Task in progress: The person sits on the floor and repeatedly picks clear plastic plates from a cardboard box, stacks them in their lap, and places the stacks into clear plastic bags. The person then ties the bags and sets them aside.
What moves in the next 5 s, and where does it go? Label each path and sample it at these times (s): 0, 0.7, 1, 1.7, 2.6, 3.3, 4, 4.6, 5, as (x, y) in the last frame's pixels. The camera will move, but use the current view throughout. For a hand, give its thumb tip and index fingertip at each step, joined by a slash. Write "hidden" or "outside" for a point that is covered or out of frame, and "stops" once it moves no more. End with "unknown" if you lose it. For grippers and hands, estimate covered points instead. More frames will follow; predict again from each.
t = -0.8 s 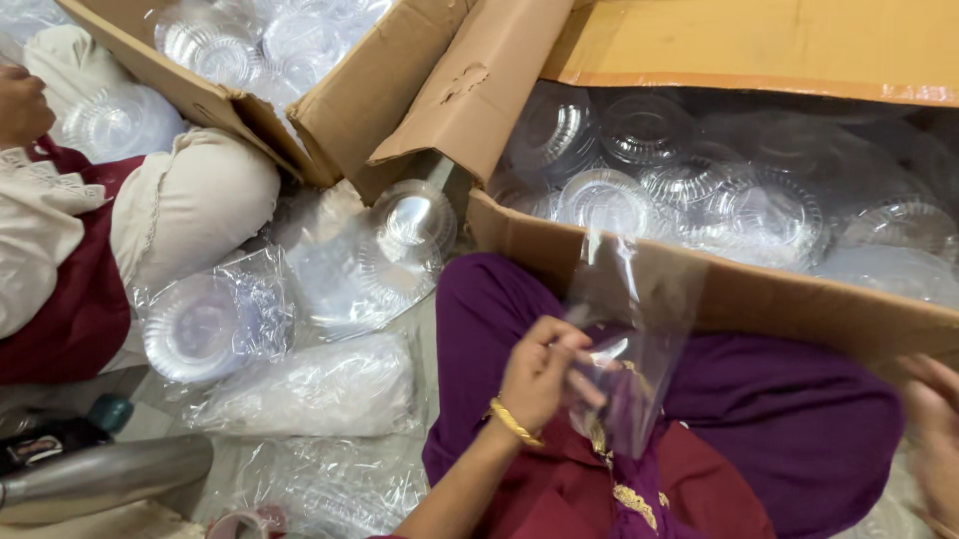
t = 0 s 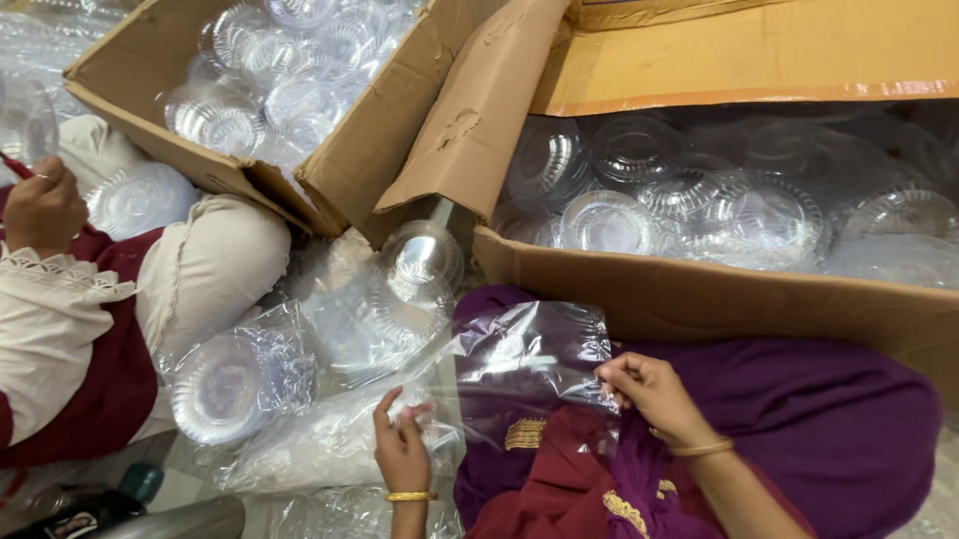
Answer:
clear plastic bag: (532, 374) (705, 349) (684, 371) (695, 459) (727, 418) (691, 407) (727, 460) (665, 406) (621, 403)
left hand: (409, 403)/(405, 385) (682, 486)/(673, 376) (676, 505)/(688, 392) (686, 423)/(683, 400) (723, 415)/(709, 398) (746, 487)/(808, 432) (627, 333)/(623, 322) (595, 327)/(591, 307) (613, 398)/(623, 381)
right hand: (603, 371)/(600, 371) (677, 429)/(667, 411) (687, 428)/(691, 385) (704, 420)/(692, 424) (765, 406)/(756, 423) (706, 405)/(694, 355) (613, 392)/(636, 347) outside (893, 283)/(842, 248)

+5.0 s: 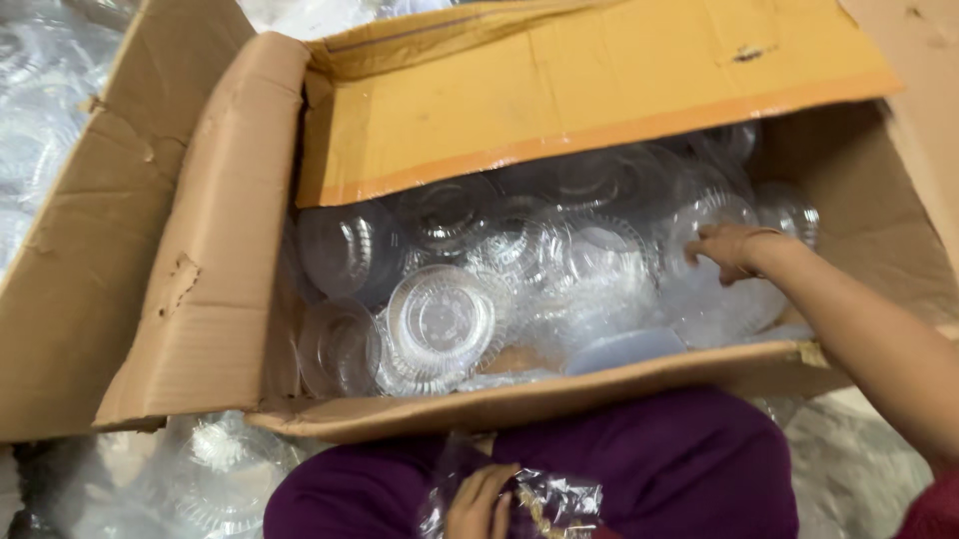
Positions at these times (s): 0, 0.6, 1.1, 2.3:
clear plastic bag: (517, 497) (404, 505) outside outside
stack of clear plastic plates: (722, 292) (749, 193) outside outside
left hand: (508, 492)/(513, 466) outside/(467, 508) outside/(463, 494) outside
right hand: (723, 289)/(673, 259) (776, 206)/(782, 175) outside/(612, 480) (688, 478)/(671, 445)

